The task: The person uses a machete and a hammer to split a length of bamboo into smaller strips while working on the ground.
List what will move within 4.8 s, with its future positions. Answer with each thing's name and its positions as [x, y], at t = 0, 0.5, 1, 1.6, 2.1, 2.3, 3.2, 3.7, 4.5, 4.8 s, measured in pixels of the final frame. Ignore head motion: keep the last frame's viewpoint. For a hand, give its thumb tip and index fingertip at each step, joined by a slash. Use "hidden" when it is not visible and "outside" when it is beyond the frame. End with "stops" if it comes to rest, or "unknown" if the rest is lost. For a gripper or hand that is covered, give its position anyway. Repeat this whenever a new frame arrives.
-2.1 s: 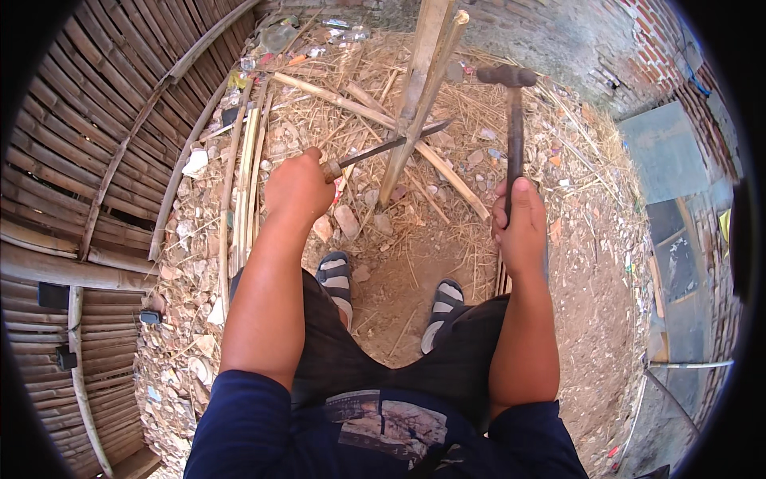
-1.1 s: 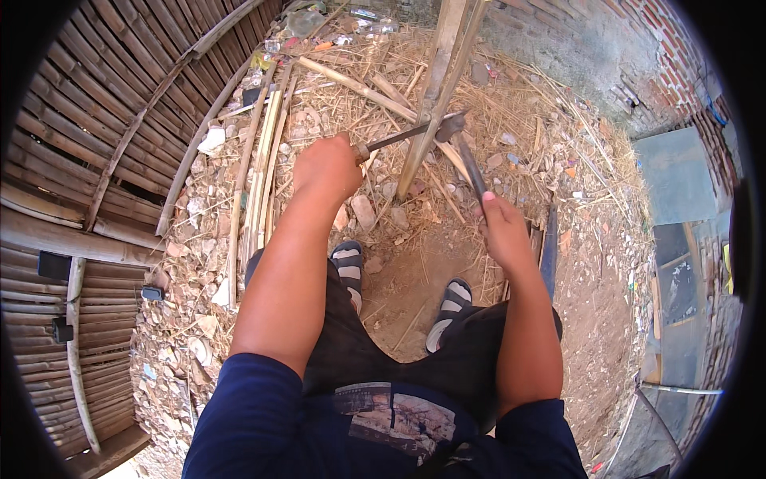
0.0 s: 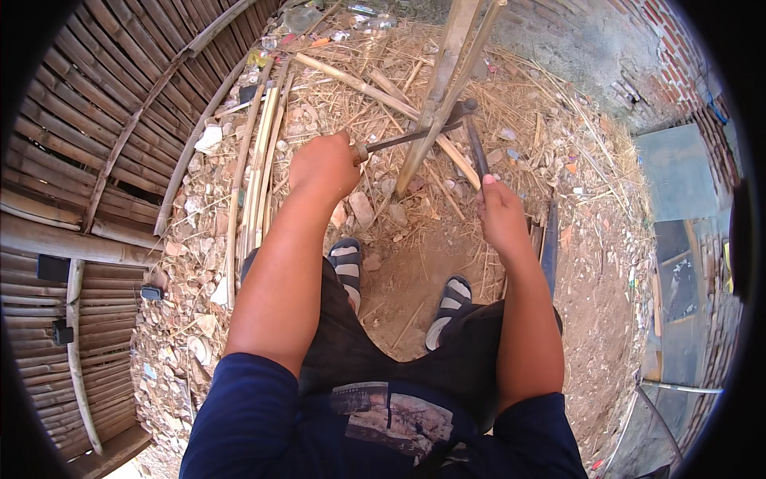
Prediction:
hammer with dark wooden handle: [474, 141] [460, 156] [540, 106] [477, 141] [542, 77] [469, 136] [532, 102] [524, 106] [459, 139] [525, 106]
partly split bamboo length: [440, 89] [426, 84] [436, 86] [445, 93] [422, 81] [423, 83] [418, 89] [421, 92] [417, 90] [423, 98]
left hand: [351, 166]/[342, 152] [349, 167]/[338, 153] [339, 170]/[334, 156] [350, 175]/[347, 169] [348, 165]/[335, 159] [350, 162]/[337, 156] [346, 164]/[331, 160] [342, 165]/[331, 162] [347, 164]/[336, 163] [347, 166]/[339, 165]
right hand: [489, 176]/[481, 195] [473, 189]/[477, 210] [537, 160]/[506, 176] [486, 179]/[487, 198] [545, 128]/[518, 147] [483, 171]/[475, 193] [507, 149]/[496, 168] [504, 151]/[493, 170] [471, 165]/[470, 186] [504, 145]/[491, 162]

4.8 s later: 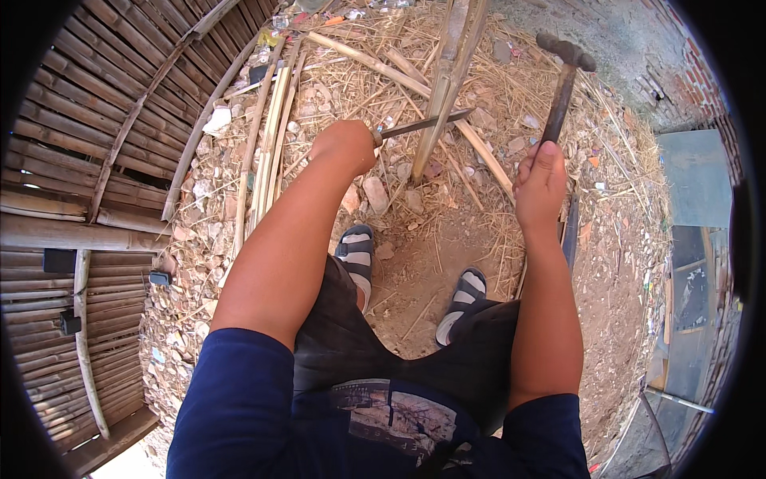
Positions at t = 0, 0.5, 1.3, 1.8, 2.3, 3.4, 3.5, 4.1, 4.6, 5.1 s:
hammer with dark wooden handle: [560, 98] [538, 99] [477, 142] [545, 103] [533, 104] [527, 97] [540, 94] [542, 94] [511, 98] [480, 126]
machete: [419, 126] [424, 134] [422, 133] [424, 135] [422, 133] [420, 138] [420, 138] [421, 141] stops
partly split bamboo length: [448, 81] [464, 85] [454, 92] [459, 92] [455, 90] stops
left hand: [364, 152]/[355, 150] [375, 152]/[365, 155] [374, 153]/[363, 151] [377, 159]/[368, 155] [380, 162]/[370, 156] [369, 164]/[367, 160] [370, 164]/[367, 161] [370, 166]/[362, 165] [371, 171]/[371, 168] [364, 170]/[375, 165]
right hand: [536, 139]/[520, 155] [537, 142]/[516, 165] [492, 168]/[492, 186] [534, 146]/[519, 168] [530, 144]/[510, 169] [522, 138]/[509, 160] [527, 137]/[512, 158] [527, 136]/[512, 155] [511, 140]/[498, 160] [491, 153]/[485, 177]

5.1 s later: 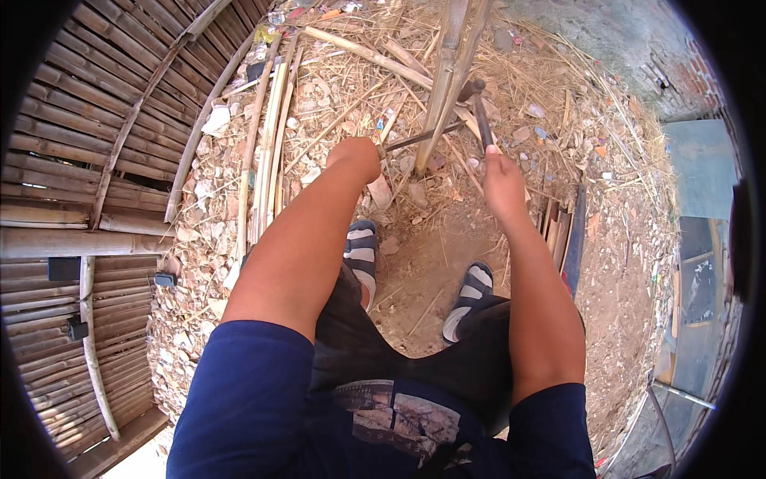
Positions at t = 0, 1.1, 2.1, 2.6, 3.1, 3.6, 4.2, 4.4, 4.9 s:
hammer with dark wooden handle: [481, 116] [469, 149] [504, 88] [481, 119] [464, 142] [455, 151] [458, 157] [470, 127] [450, 148]
partly split bamboo length: [448, 80] [444, 84] [439, 89] [446, 86] [440, 90] [440, 90] [439, 94] stops
right hand: [493, 145]/[488, 169] [469, 173]/[472, 189] [495, 132]/[487, 153] [480, 149]/[476, 168] [470, 167]/[470, 182] [459, 173]/[464, 186] [461, 178]/[465, 191] [473, 153]/[471, 171] [454, 169]/[459, 185]

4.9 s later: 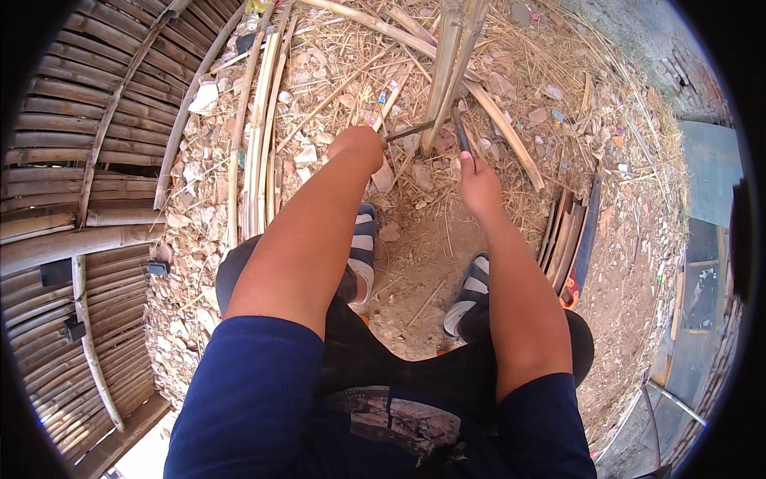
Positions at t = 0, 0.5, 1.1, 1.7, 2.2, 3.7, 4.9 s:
hammer with dark wooden handle: [461, 129] [595, 58] [512, 103] [500, 89] [474, 111] [521, 69] [530, 137]
machete: [420, 127] [419, 126] [419, 127] [419, 128] [418, 130] [412, 130] [450, 140]
partly split bamboo length: [448, 71] [445, 76] [441, 77] [441, 74] [438, 77] [426, 82] [493, 93]
left hand: [367, 159]/[377, 149] [369, 155]/[374, 149] [367, 157]/[372, 149] [375, 151]/[365, 152] [374, 154]/[367, 153] [366, 160]/[370, 151] [396, 143]/[400, 140]
right hand: [465, 154]/[470, 171] [576, 93]/[545, 109] [508, 136]/[493, 153] [498, 123]/[487, 142] [479, 137]/[475, 158] [501, 110]/[488, 128] [526, 162]/[511, 182]

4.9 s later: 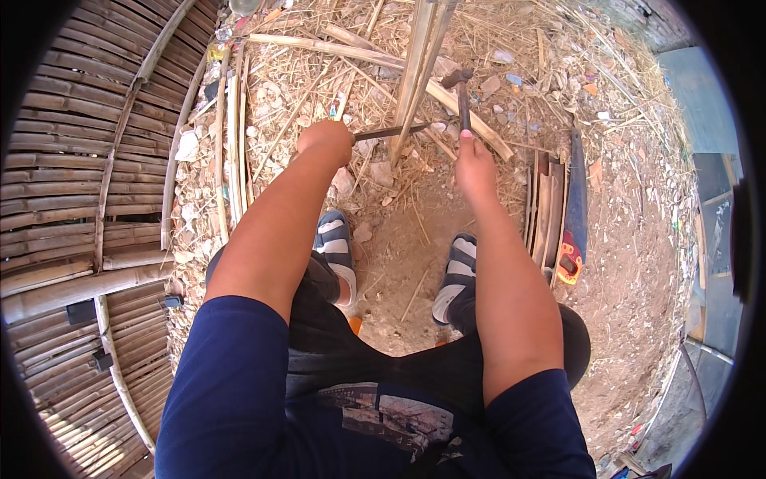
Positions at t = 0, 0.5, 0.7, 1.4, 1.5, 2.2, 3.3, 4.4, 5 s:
hammer with dark wooden handle: [463, 104] [432, 154] [453, 130] [465, 81] [464, 101] [421, 141] [414, 142] [445, 97] [421, 110]
machete: [389, 132] [388, 131] [379, 131] [381, 137] [382, 136] [377, 136] [373, 137] [368, 140] [367, 141]
partly split bamboo length: [418, 74] [416, 77] [395, 80] [419, 82] [417, 82] [405, 81] [396, 83] [385, 90] [376, 92]
left hand: [337, 148]/[343, 145] [341, 154]/[345, 150] [334, 157]/[341, 153] [331, 163]/[338, 158] [332, 162]/[339, 157] [329, 165]/[338, 158] [327, 169]/[337, 160] [325, 172]/[335, 163] [327, 169]/[330, 165]
right hand: [464, 130]/[459, 155] [441, 171]/[446, 186] [457, 152]/[454, 173] [458, 118]/[447, 136] [450, 136]/[445, 154] [425, 157]/[430, 173] [420, 156]/[424, 175] [427, 136]/[429, 151] [420, 135]/[424, 152]

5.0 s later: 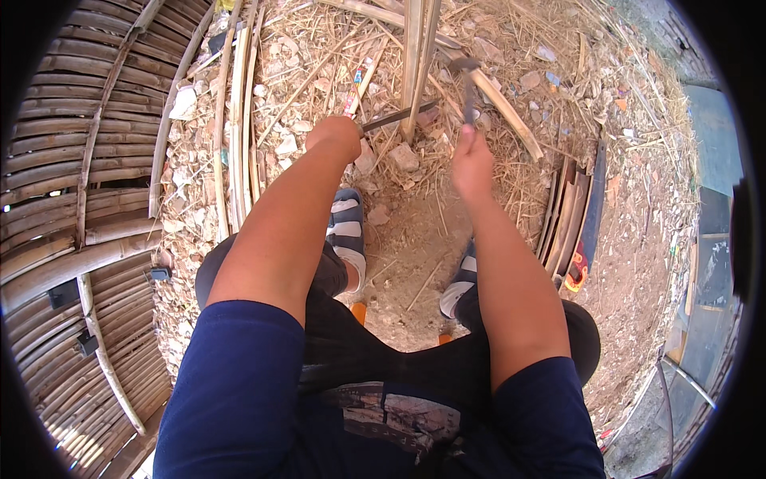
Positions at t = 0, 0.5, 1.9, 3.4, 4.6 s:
hammer with dark wooden handle: [468, 95] [516, 63] [430, 123] [506, 66] [498, 80]
partly split bamboo length: [415, 65] [414, 67] [414, 66] [404, 75] [418, 70]
right hand: [465, 123]/[461, 140] [485, 105]/[470, 122] [438, 139]/[442, 163] [487, 104]/[470, 123] [486, 121]/[474, 133]

